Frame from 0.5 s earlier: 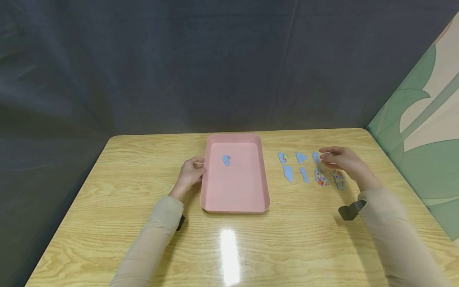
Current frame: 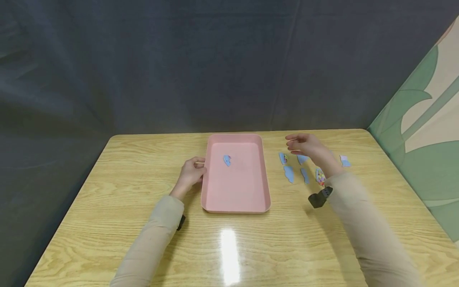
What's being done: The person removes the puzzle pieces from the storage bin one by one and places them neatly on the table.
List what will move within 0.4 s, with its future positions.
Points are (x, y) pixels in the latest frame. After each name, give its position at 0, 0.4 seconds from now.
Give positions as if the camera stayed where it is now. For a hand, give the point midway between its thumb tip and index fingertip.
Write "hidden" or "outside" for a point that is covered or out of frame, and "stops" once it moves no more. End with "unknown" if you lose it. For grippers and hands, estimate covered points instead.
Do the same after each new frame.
right hand: (293, 142) (268, 139)

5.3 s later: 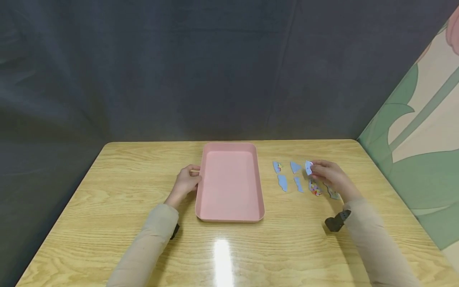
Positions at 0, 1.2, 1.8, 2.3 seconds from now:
small blue puzzle piece: (309, 167) (343, 183) (346, 186) hidden
right hand: (315, 166) (350, 180) (352, 182) unknown

